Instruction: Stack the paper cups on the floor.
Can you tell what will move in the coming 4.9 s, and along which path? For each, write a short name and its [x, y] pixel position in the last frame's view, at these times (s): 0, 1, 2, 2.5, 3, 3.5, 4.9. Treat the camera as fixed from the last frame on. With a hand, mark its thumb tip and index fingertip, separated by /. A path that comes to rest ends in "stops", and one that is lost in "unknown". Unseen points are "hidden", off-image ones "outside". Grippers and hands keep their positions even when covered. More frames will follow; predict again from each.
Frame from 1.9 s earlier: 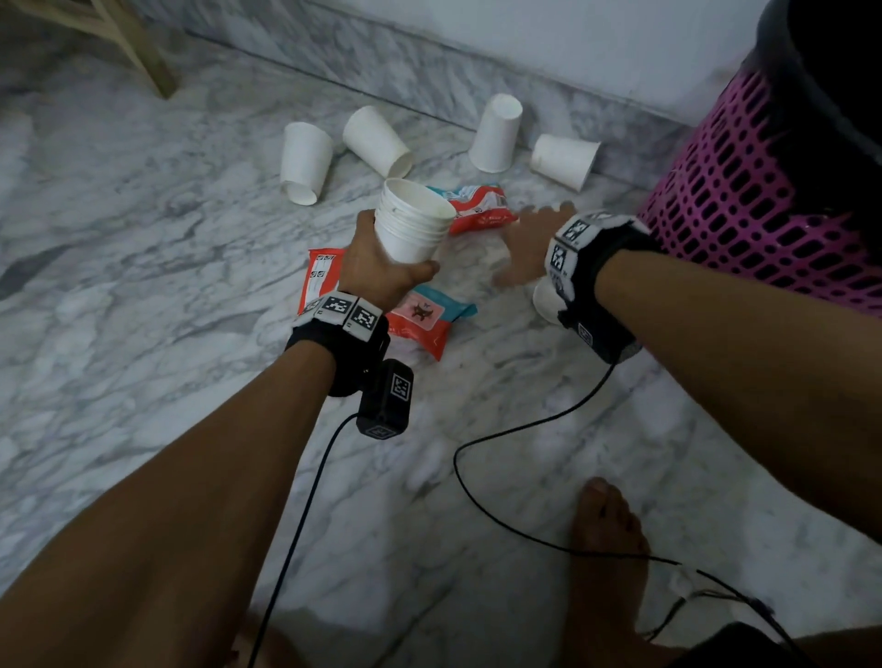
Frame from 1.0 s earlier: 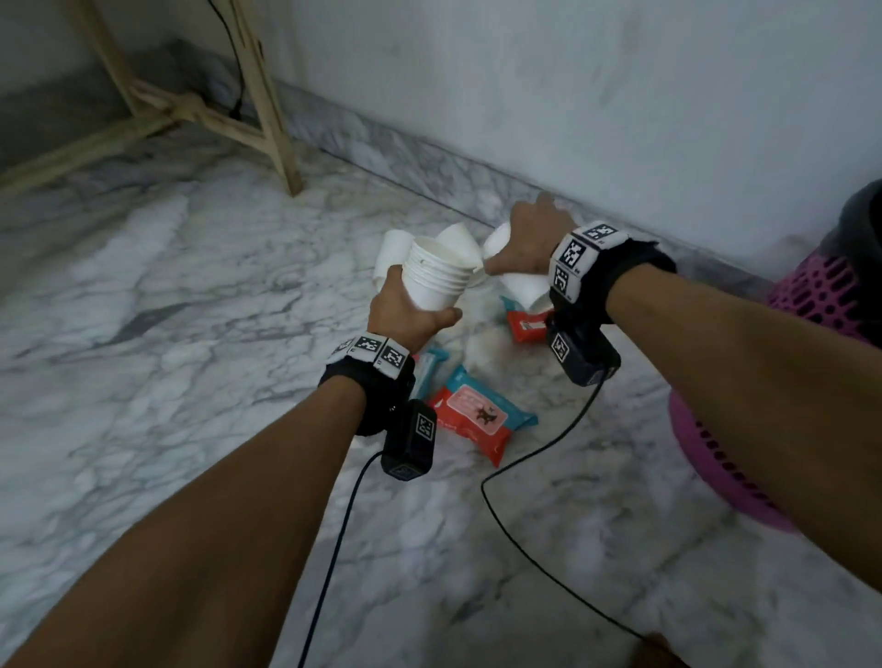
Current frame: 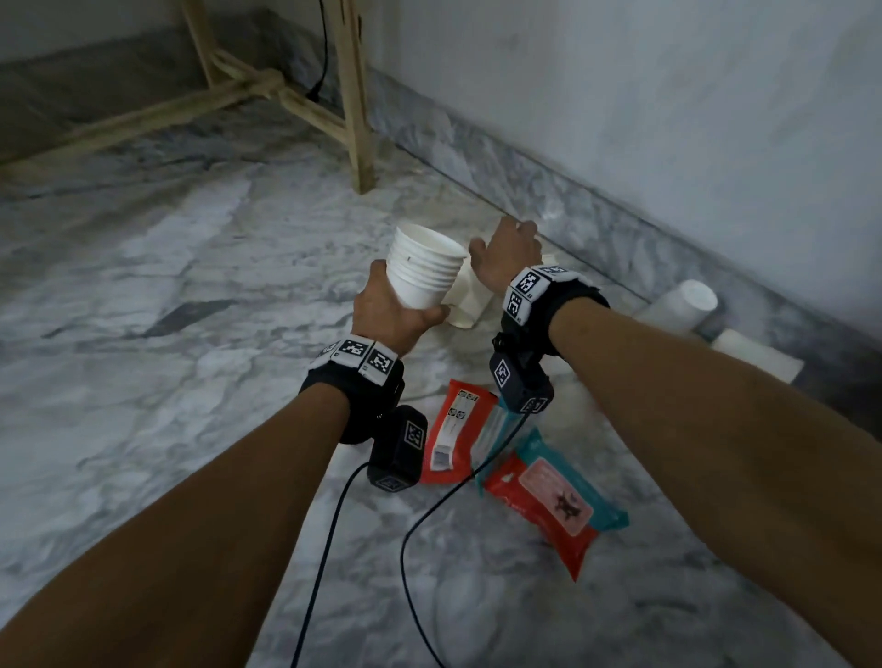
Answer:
stack of white paper cups: [423, 266] [463, 246] [499, 266] [589, 271] [562, 286] [560, 284] [580, 283]
white paper cup: [469, 293] [483, 196] hidden hidden hidden hidden hidden
white paper cup: [551, 288] [551, 288] [611, 186] hidden hidden hidden hidden
white paper cup: [678, 309] [678, 309] hidden hidden [705, 295] [651, 271] hidden
left hand: [448, 305]/[399, 271] [497, 287]/[447, 251] [528, 313]/[480, 273] [623, 327]/[571, 282] [592, 329]/[550, 291] [591, 332]/[548, 291] [617, 338]/[568, 298]
right hand: [476, 240]/[503, 231] [461, 194]/[475, 164] [594, 147]/[626, 164] [689, 192]/[654, 222] [651, 320]/[642, 291] [639, 302]/[664, 252] [705, 301]/[737, 301]

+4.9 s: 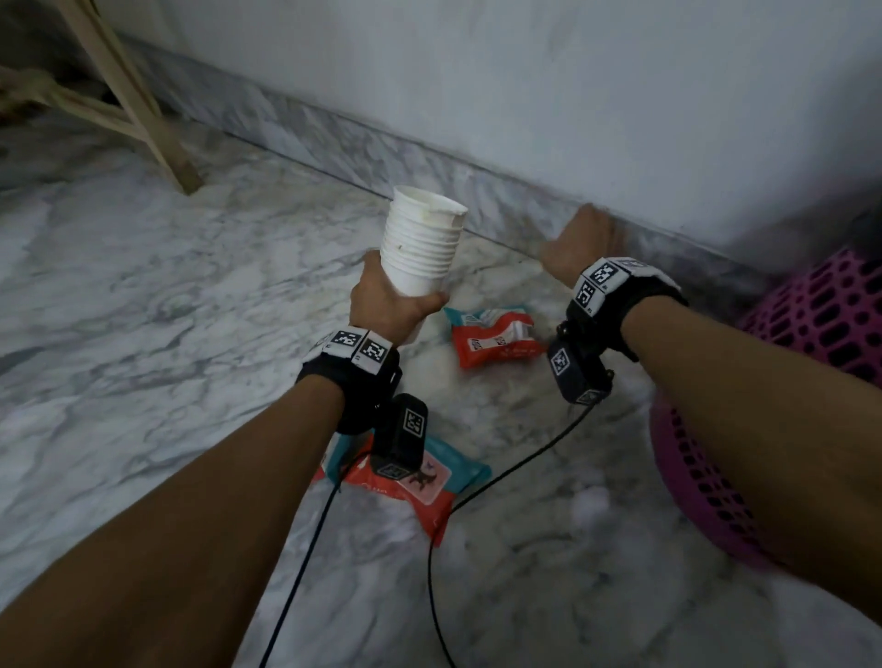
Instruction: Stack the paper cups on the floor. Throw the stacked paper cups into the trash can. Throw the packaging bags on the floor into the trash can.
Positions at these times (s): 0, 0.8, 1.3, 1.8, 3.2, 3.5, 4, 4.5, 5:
stack of white paper cups: [419, 244] [381, 262] [340, 231] [602, 258] [869, 397] stops
white paper cup: hidden [449, 146] outside hidden hidden hidden hidden hidden hidden
red and teal packet with barcode: [335, 457] [335, 457] [335, 457] [335, 457] [335, 457] [331, 401] [356, 407] [370, 415] [408, 259]
red and teal packet with pink label: [425, 479] [425, 479] [425, 479] [425, 479] [425, 479] [393, 458] [440, 366] [466, 374] [547, 270]
crumpled red and teal packet: [493, 336] [493, 336] [493, 336] [493, 336] [493, 336] [493, 336] [493, 336] [488, 325] [627, 155]
left hand: [446, 293]/[395, 263] [389, 291]/[337, 264] [226, 4]/[138, 4] unknown
right hand: [536, 236]/[571, 229] [439, 143]/[473, 120] outside unknown

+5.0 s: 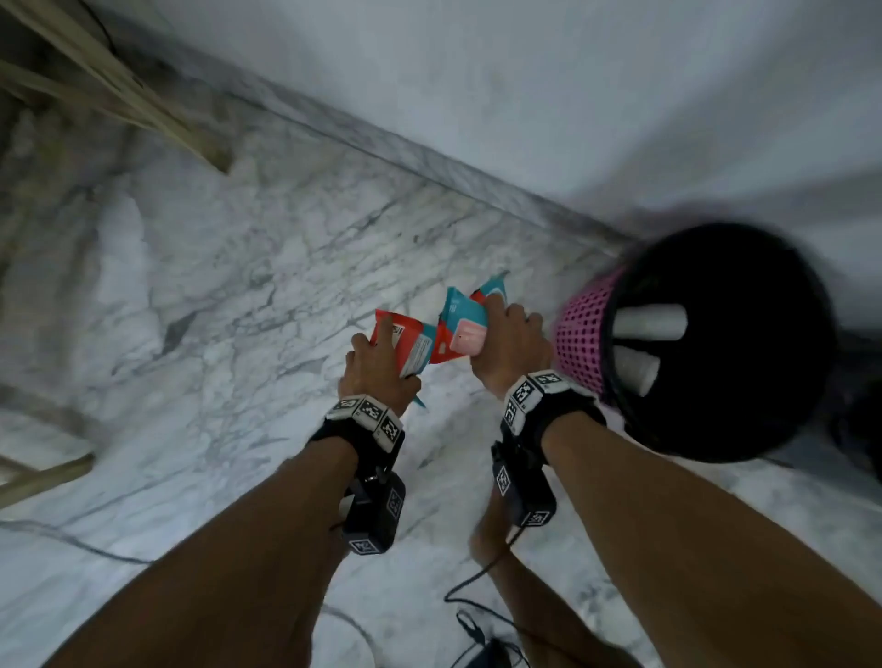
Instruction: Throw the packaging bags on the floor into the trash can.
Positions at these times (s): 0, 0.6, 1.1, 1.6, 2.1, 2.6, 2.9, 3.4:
red and teal packet with barcode: [405, 343] [704, 427] outside outside outside outside outside outside
red and teal packet with pink label: [462, 329] outside outside outside outside outside outside outside
crumpled red and teal packet: [491, 291] outside hidden outside outside outside outside outside
left hand: [417, 381]/[385, 315] [809, 605]/[725, 379] outside outside outside outside outside outside
right hand: [479, 355]/[490, 305] outside outside outside outside outside outside outside

